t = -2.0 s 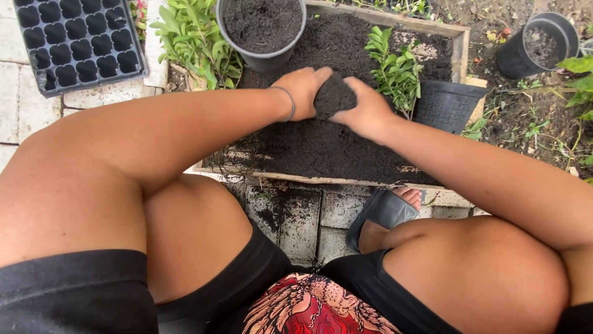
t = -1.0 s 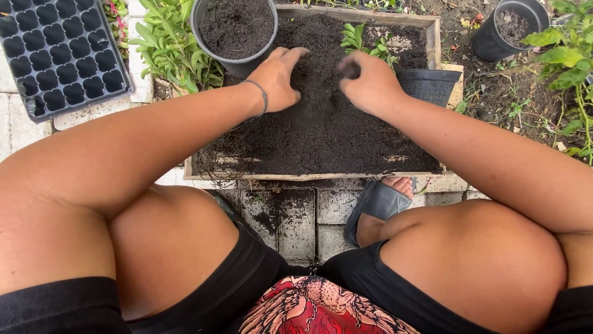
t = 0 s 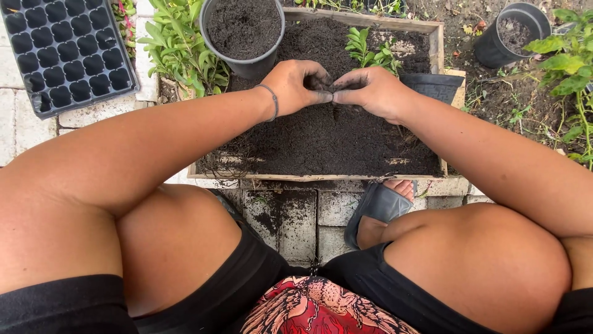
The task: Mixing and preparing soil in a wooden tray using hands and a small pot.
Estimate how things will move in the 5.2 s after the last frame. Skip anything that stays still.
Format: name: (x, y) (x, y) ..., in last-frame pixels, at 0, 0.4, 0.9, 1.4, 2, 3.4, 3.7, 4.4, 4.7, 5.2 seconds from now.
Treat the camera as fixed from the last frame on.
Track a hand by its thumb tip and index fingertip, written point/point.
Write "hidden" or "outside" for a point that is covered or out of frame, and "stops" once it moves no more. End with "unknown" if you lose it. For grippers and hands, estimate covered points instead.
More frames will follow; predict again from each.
dark potting soil: (326, 88) (324, 89) (326, 91) (324, 95) (323, 105) (327, 71) (326, 71) (327, 73) (322, 110) (322, 110)
left hand: (330, 98)/(328, 89) (316, 82)/(318, 81) (327, 95)/(320, 90) (319, 97)/(318, 94) (306, 131)/(313, 62) (323, 87)/(323, 60) (327, 92)/(325, 62) (321, 81)/(318, 72) (303, 114)/(312, 96) (293, 108)/(303, 99)
right hand: (332, 100)/(332, 90) (335, 96)/(334, 85) (328, 97)/(327, 94) (328, 101)/(326, 98) (314, 110)/(337, 67) (342, 82)/(328, 53) (335, 85)/(328, 59) (339, 91)/(320, 49) (346, 97)/(333, 82) (332, 111)/(331, 94)

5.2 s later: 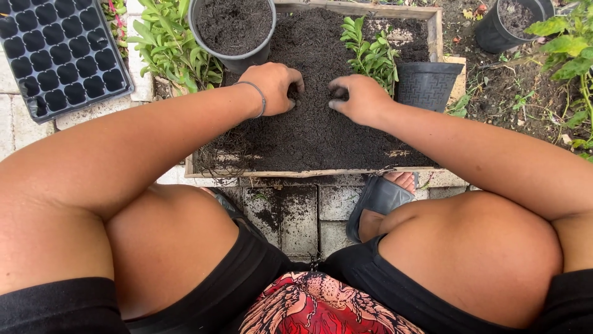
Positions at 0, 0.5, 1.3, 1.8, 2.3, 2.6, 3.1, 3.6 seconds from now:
gray plastic plant pot: (233, 30) (233, 30) (233, 30) (233, 30) (233, 30) (243, 30) (245, 26) (324, 20)
dark potting soil: (317, 104) (317, 104) (312, 100) (322, 77) (308, 111) stops
left hand: (290, 103)/(300, 93) (291, 101)/(296, 89) (296, 122)/(296, 74) (299, 83)/(304, 59) (295, 78)/(294, 68) (232, 20)/outside (214, 38)/(210, 19) (273, 12)/(273, 9)
right hand: (330, 105)/(328, 87) (363, 47)/(361, 43) (332, 105)/(327, 90) (343, 71)/(335, 49) (317, 61)/(321, 60) (281, 34)/(283, 36) (277, 53)/(278, 27) outside/(341, 22)

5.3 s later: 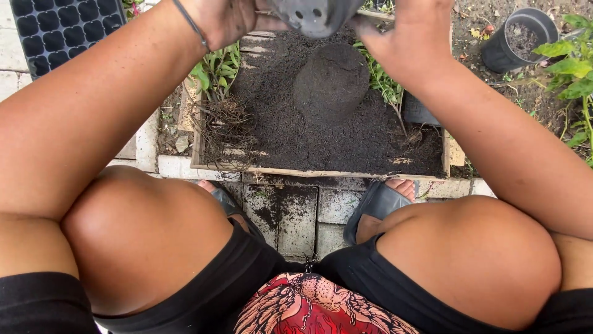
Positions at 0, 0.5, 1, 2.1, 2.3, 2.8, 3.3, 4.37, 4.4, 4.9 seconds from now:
gray plastic plant pot: hidden (271, 21) (259, 31) stops
dark potting soil: (324, 111) (324, 111) (324, 111) (331, 84) (332, 82) (331, 95) (328, 99) (325, 99) (325, 99) (339, 82)

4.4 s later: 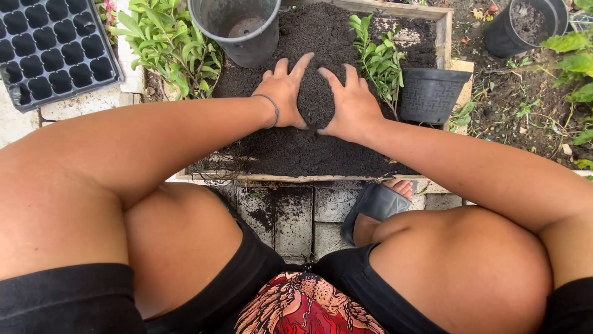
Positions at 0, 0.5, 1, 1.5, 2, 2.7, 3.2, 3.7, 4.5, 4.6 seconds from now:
dark potting soil: (315, 96) (329, 78) (322, 82) (321, 97) (332, 69) (317, 93) (311, 72) (331, 99) (326, 77) (329, 69)
left hand: (308, 132)/(312, 53) (305, 94)/(304, 69) (303, 116)/(308, 43) (297, 118)/(314, 67) (300, 90)/(317, 52) (313, 81)/(310, 59) (309, 55)/(309, 47) (311, 90)/(299, 55) (316, 101)/(314, 50) (315, 92)/(321, 55)
right hand: (317, 137)/(322, 67) (337, 109)/(338, 70) (324, 113)/(340, 51) (329, 124)/(337, 79) (338, 91)/(348, 52) (313, 100)/(321, 44) (314, 74)/(316, 60) (413, 5)/(412, 0) (321, 103)/(343, 63) (326, 97)/(335, 65)

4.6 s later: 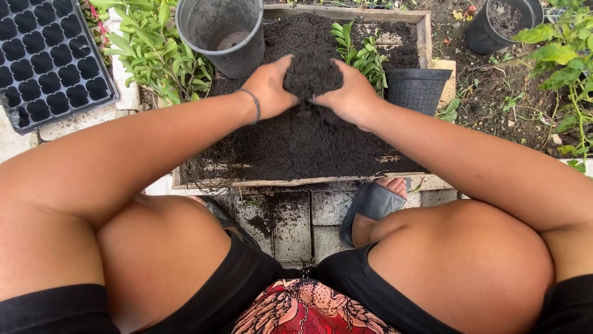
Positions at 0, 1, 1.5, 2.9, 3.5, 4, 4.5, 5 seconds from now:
dark potting soil: (312, 77) (307, 108) (295, 99) (317, 97) (318, 61) (309, 75) (308, 108) (317, 53)
left hand: (301, 99)/(305, 64) (286, 156)/(281, 83) (281, 133)/(278, 78) (310, 110)/(294, 61) (296, 86)/(294, 34) (302, 90)/(282, 49) (296, 133)/(281, 60) (288, 86)/(286, 29)
right hand: (310, 103)/(318, 73) (268, 60)/(280, 51) (293, 105)/(289, 76) (306, 87)/(319, 83) (318, 82)/(335, 47) (313, 74)/(314, 52) (275, 81)/(286, 65) (314, 75)/(329, 46)

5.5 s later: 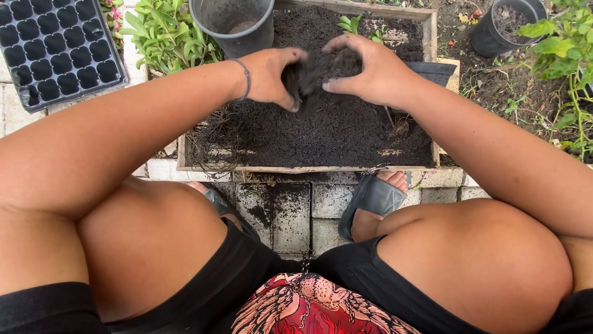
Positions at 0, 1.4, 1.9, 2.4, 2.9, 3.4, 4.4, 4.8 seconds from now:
dark potting soil: (324, 71) (328, 34) (332, 91) (311, 95) (311, 46) (313, 97) (320, 64) (318, 60)
left hand: (300, 108)/(311, 67) (306, 60)/(303, 18) (303, 106)/(289, 47) (295, 124)/(289, 54) (294, 65)/(303, 40) (291, 104)/(294, 45) (301, 87)/(305, 62) (295, 82)/(304, 54)
right hand: (326, 86)/(326, 53) (327, 50)/(342, 18) (324, 38)/(331, 32) (290, 84)/(297, 53) (319, 64)/(319, 29) (322, 87)/(337, 50) (320, 82)/(325, 59) (322, 75)/(319, 39)

